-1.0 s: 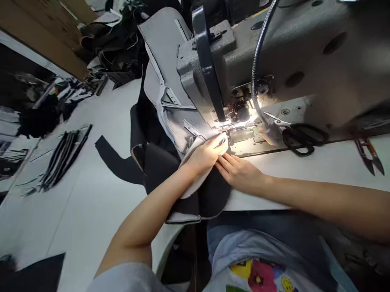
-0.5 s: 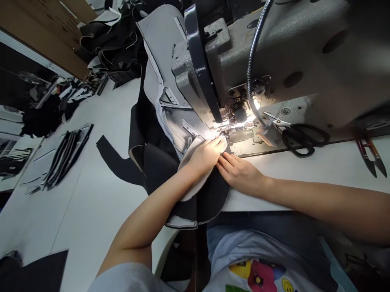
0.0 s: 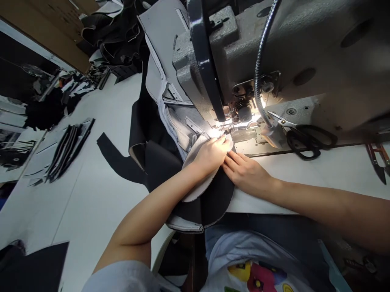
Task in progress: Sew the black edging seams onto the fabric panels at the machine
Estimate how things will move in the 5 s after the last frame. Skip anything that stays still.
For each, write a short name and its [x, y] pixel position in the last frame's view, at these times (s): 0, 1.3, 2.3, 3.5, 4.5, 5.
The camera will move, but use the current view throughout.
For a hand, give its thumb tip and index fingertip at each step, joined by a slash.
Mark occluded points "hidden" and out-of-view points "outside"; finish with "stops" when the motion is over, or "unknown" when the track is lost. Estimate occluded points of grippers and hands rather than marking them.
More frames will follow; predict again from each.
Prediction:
black and grey fabric seat cover with black edging: [177, 138] [178, 132] [175, 128] [168, 116] [147, 127] [148, 157]
left hand: [225, 147]/[228, 145] [226, 151]/[228, 139] [222, 165]/[227, 140] [227, 147]/[228, 143] [156, 166]/[160, 162] [175, 235]/[177, 238]
right hand: [228, 169]/[222, 161] [223, 181]/[218, 180] [215, 191]/[214, 187] [234, 157]/[227, 149] [198, 185]/[198, 175] unknown

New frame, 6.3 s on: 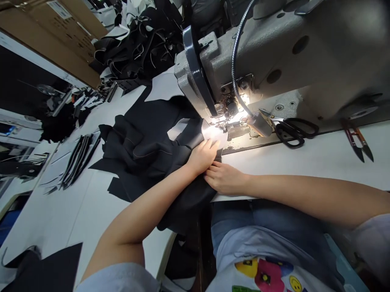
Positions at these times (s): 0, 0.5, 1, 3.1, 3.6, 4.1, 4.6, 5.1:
black and grey fabric seat cover with black edging: [160, 154] [164, 153] [168, 151] [173, 144] [173, 146] [159, 153] [162, 148] [160, 149]
left hand: [213, 149]/[219, 142] [215, 149]/[219, 149] [222, 137]/[223, 137] [216, 150]/[222, 137] [234, 166]/[230, 164] [218, 142]/[219, 143] [216, 132]/[217, 133] [223, 136]/[223, 138]
right hand: [208, 182]/[203, 178] [226, 184]/[220, 176] [236, 158]/[229, 156] unknown

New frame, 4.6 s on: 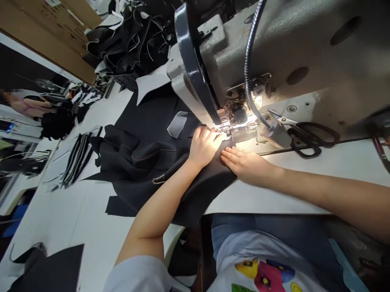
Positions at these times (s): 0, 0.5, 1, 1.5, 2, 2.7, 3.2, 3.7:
black and grey fabric seat cover with black edging: [160, 154] [157, 155] [154, 156] [156, 155] [150, 199] [124, 172] [116, 214] [149, 194]
left hand: [219, 136]/[220, 137] [226, 140]/[226, 142] [227, 140]/[226, 141] [197, 142]/[197, 138] [189, 230]/[191, 204] [87, 186]/[105, 182] [175, 261]/[181, 255] [222, 151]/[213, 152]
right hand: [233, 164]/[220, 157] [230, 160]/[220, 154] [231, 158]/[221, 152] [245, 163]/[223, 156] [209, 197]/[194, 188] [175, 166]/[173, 155] [210, 217]/[203, 213] [224, 193]/[217, 188]

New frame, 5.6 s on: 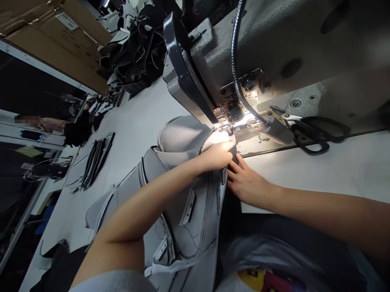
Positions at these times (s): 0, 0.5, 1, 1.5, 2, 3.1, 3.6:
black and grey fabric seat cover with black edging: [168, 199] [165, 202] [157, 202] [157, 203] [156, 199] [160, 185] [161, 184]
left hand: [225, 156]/[236, 149] [229, 145]/[238, 138] [210, 187]/[225, 164] [207, 182]/[214, 161] [215, 177]/[219, 165] [227, 149]/[231, 150] [227, 150]/[232, 147]
right hand: [228, 183]/[222, 179] [240, 194]/[229, 183] [212, 229]/[214, 227] [224, 206]/[219, 197] [228, 203]/[219, 194] [239, 172]/[227, 170] [247, 139]/[235, 135]

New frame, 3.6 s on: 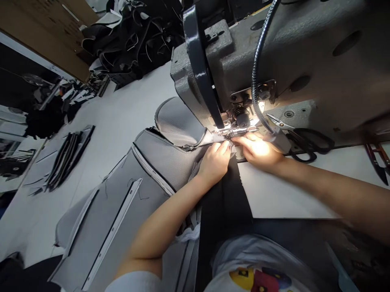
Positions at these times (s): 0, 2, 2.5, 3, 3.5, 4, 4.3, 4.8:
black and grey fabric seat cover with black edging: [152, 188] [156, 196] [226, 146] [175, 166] [157, 192] stops
left hand: [224, 154]/[228, 151] [219, 165]/[225, 168] unknown
right hand: [244, 144]/[232, 139] [247, 220]/[220, 184] [237, 172]/[220, 174] [233, 179]/[229, 179] [232, 177]/[223, 174] stops

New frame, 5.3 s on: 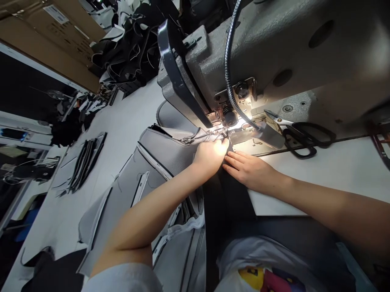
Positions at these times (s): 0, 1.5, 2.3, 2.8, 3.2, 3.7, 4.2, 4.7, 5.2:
right hand: [235, 171]/[224, 166] [227, 193]/[219, 185] [210, 209]/[200, 215] [216, 228]/[215, 229] [215, 226]/[212, 225] [215, 229]/[214, 227] [226, 222]/[221, 216] [231, 216]/[223, 209] [241, 213]/[233, 219]

